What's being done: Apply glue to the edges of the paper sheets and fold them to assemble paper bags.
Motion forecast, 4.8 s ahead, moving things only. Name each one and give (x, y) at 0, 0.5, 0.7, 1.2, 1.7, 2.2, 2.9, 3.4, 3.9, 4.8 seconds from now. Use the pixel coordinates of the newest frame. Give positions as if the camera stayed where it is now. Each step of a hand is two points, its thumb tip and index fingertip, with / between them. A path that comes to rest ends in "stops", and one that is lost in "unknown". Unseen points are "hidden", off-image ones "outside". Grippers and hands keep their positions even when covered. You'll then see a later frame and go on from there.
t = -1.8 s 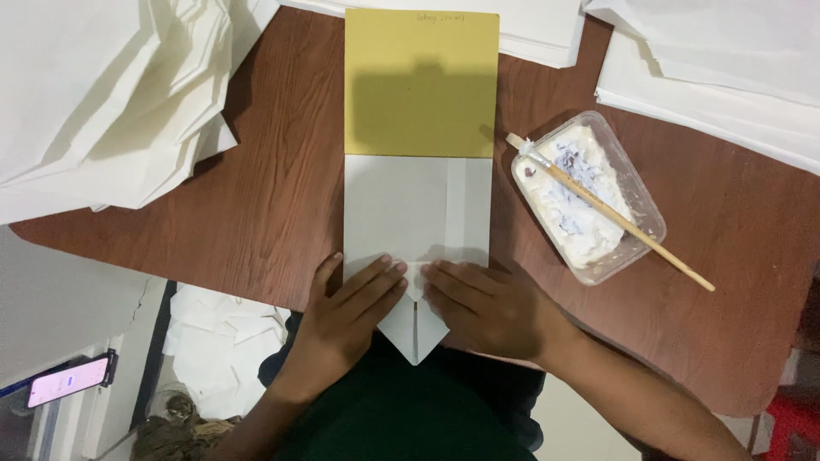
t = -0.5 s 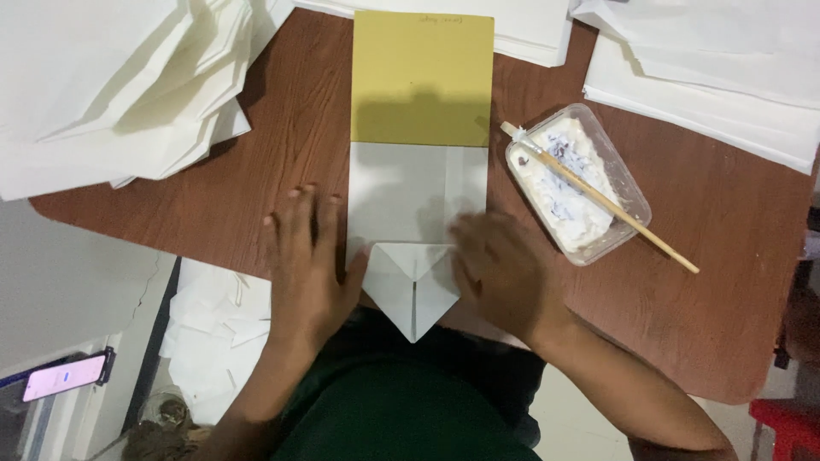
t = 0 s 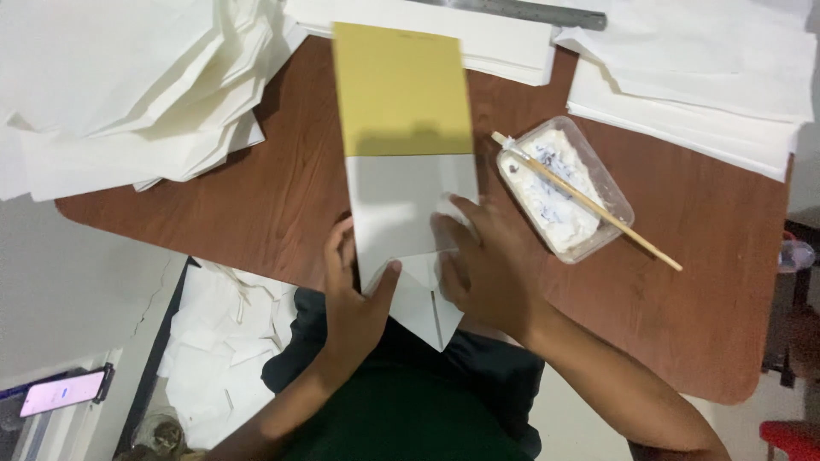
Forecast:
yellow cardboard template: (404, 92) (394, 60) stops
white folded paper bag: (415, 237) (403, 188) (400, 194) (398, 196) (401, 197) (412, 186) (406, 161) stops
wooden glue brush: (587, 201) (587, 201) (587, 201) (587, 201) (587, 201) (587, 201) (686, 181) outside (787, 186) (728, 225)
clear plastic glue tub: (565, 190) (565, 190) (565, 190) (565, 190) (565, 190) (565, 190) (570, 191) (576, 200) (558, 208) (553, 204)
left hand: (399, 264)/(353, 216) (384, 287)/(384, 241) (383, 286)/(387, 251) (386, 265)/(381, 265) (371, 259)/(380, 243) (391, 256)/(392, 224) (527, 203)/(549, 170) (539, 199)/(557, 134) (525, 243)/(556, 137) (537, 267)/(552, 162)
right hand: (444, 254)/(440, 213) (411, 300)/(420, 274) (411, 297)/(419, 281) (429, 261)/(426, 249) (430, 241)/(435, 238) (452, 245)/(457, 243) (686, 172)/(687, 163) (813, 131)/(738, 130) (694, 170)/(666, 180) (621, 204)/(614, 220)

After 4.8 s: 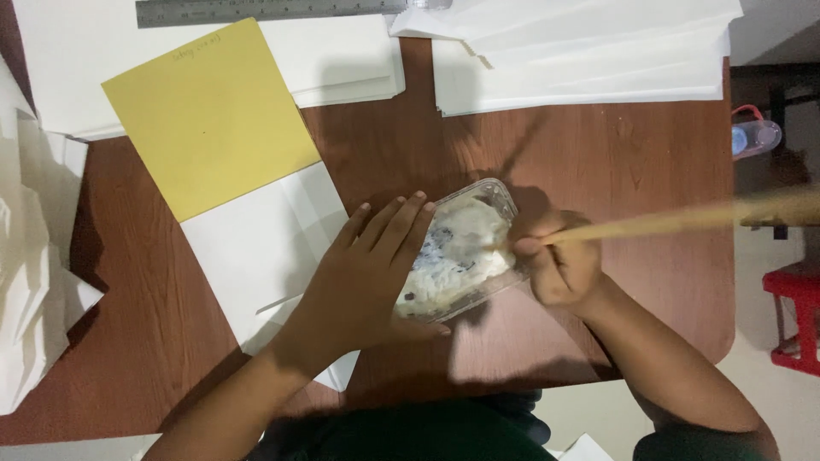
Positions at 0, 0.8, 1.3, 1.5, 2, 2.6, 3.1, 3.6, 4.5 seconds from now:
white folded paper bag: (272, 256) (272, 256) (272, 256) (272, 256) (272, 256) (272, 256) (272, 256) (287, 269) (308, 257)
wooden glue brush: (653, 223) (653, 200) (646, 256) (643, 178) (603, 140) (649, 242) (648, 207) (562, 277) (438, 381)
clear plastic glue tub: (451, 252) (454, 257) (451, 247) (459, 249) (462, 258) (461, 256) (470, 244) (462, 253) (462, 253)
left hand: (455, 335)/(429, 210) (453, 339)/(434, 214) (452, 328)/(424, 207) (448, 332)/(428, 206) (448, 336)/(436, 214) (451, 339)/(434, 211) (474, 332)/(426, 211) (285, 347)/(284, 316) (283, 358)/(290, 316)
right hand: (522, 240)/(523, 252) (526, 229)/(523, 243) (523, 236)/(516, 241) (536, 213)/(531, 224) (545, 207)/(540, 235) (557, 235)/(552, 240) (553, 203)/(556, 223) (489, 301)/(482, 299) (306, 414)/(352, 397)

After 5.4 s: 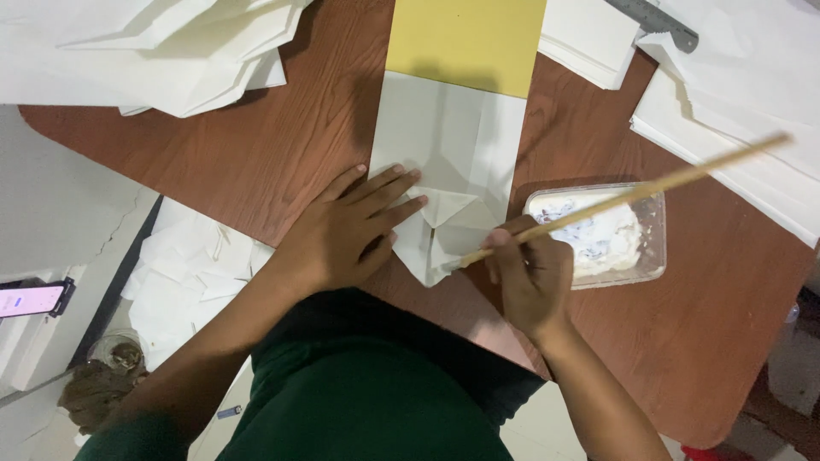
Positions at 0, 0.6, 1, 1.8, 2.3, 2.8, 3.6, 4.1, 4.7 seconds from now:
wooden glue brush: (615, 201) (617, 350) (604, 329) (632, 313) (588, 279) (593, 242) (599, 276) (609, 254) (619, 301)
left hand: (395, 235)/(424, 202) (401, 250)/(426, 199) (398, 230)/(426, 197) stops
right hand: (496, 230)/(485, 253) (532, 295)/(517, 298) (468, 299)/(474, 314) (489, 265)/(493, 290) (467, 263)/(484, 304) (470, 258)/(480, 301) (457, 262)/(452, 287) (483, 248)/(469, 287) (479, 272)/(485, 299)

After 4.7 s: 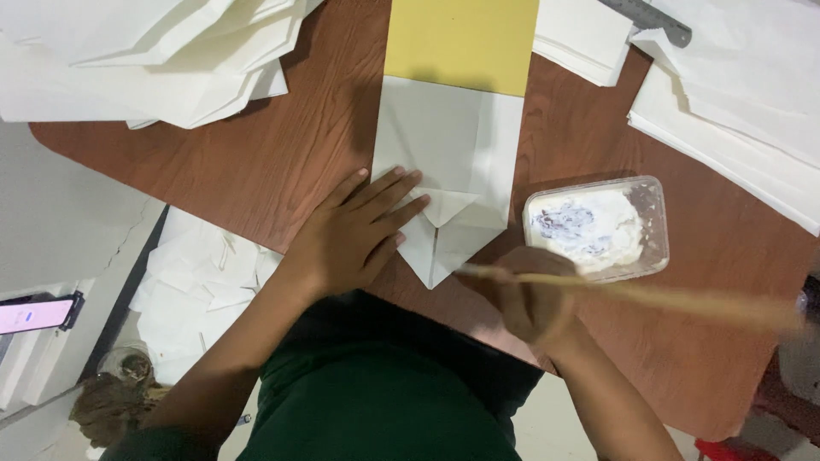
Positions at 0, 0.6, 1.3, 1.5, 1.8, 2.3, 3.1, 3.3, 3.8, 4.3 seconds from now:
white folded paper bag: (445, 173) (448, 176) (496, 141) (496, 141) (496, 141) (450, 171) (430, 171) (426, 170) (432, 155) (429, 152)
wooden glue brush: (621, 293) (635, 278) (601, 275) (608, 264) (598, 252) (621, 249) stops
left hand: (404, 236)/(426, 200) (404, 235)/(426, 205) (549, 214)/(571, 221) (561, 208)/(580, 214) (502, 194)/(526, 180) (395, 237)/(430, 218) (412, 254)/(428, 224) (410, 250)/(426, 225) (404, 240)/(427, 219) (408, 239)/(427, 216)
right hand: (482, 270)/(489, 296) (519, 260)/(502, 259) (734, 330)/(731, 330) (716, 319)/(720, 324) (735, 312)/(738, 315) (482, 321)/(488, 336) (437, 244)/(443, 232) (455, 247)/(473, 236) (458, 232)/(467, 234) (463, 239)/(435, 216)

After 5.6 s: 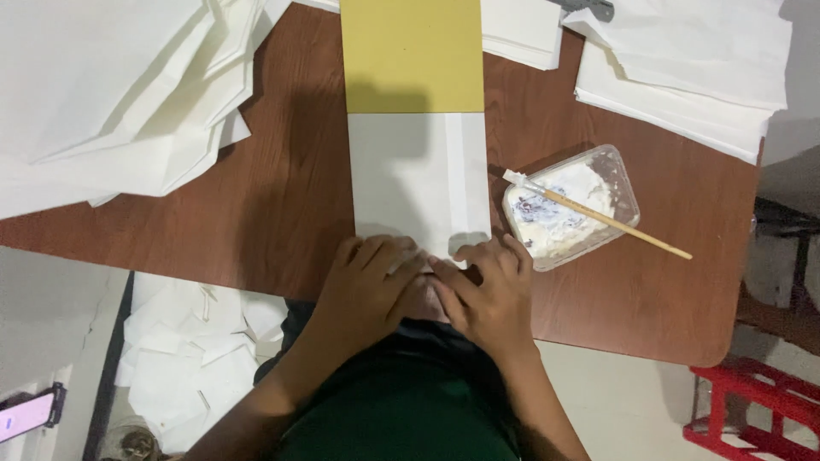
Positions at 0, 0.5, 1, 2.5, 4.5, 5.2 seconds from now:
yellow cardboard template: (413, 51) (414, 77) (426, 99) (190, 194) (454, 161) (478, 158)
white folded paper bag: (419, 190) (425, 226) (446, 249) (573, 264) (44, 21) (37, 21)
left hand: (423, 278)/(422, 261) (414, 318)/(423, 292) (453, 338)/(436, 319) (84, 206)/(35, 188) (142, 169)/(209, 224) (427, 63)/(422, 67)
right hand: (430, 277)/(434, 268) (443, 339)/(445, 315) (441, 317)/(431, 322) (563, 347)/(569, 306) (470, 197)/(453, 192) (521, 234)/(504, 215)

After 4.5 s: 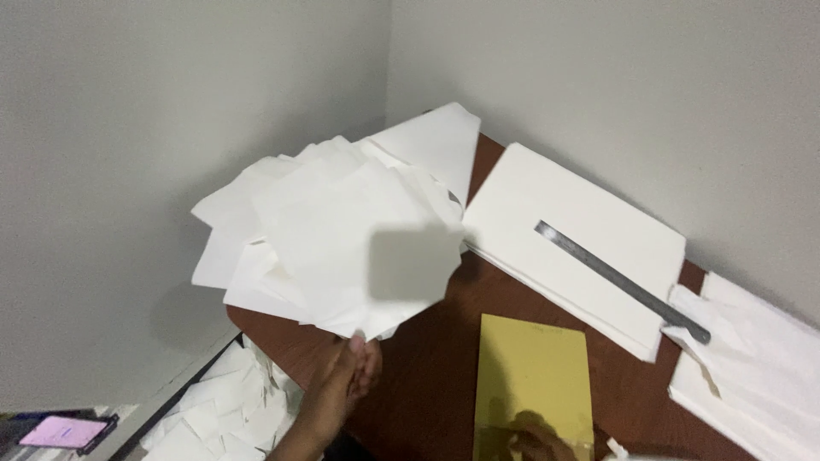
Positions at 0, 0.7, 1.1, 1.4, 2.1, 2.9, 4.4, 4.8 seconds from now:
yellow cardboard template: (534, 391) (565, 413) (565, 413) (565, 413) (565, 413) (565, 413) (565, 413) (577, 446)
flat white paper sheet: (577, 243) (577, 243) (577, 243) (577, 243) (570, 229) (575, 224) outside (412, 435)
left hand: (360, 338)/(366, 381) (549, 338)/(543, 336) (561, 294)/(570, 266) (562, 292)/(563, 273) (558, 282)/(555, 281) (607, 238)/(598, 241) outside outside
right hand: (542, 434)/(525, 420) outside (638, 338)/(636, 321) (619, 315)/(621, 301) (625, 311)/(621, 308) (671, 297)/(686, 286) outside outside

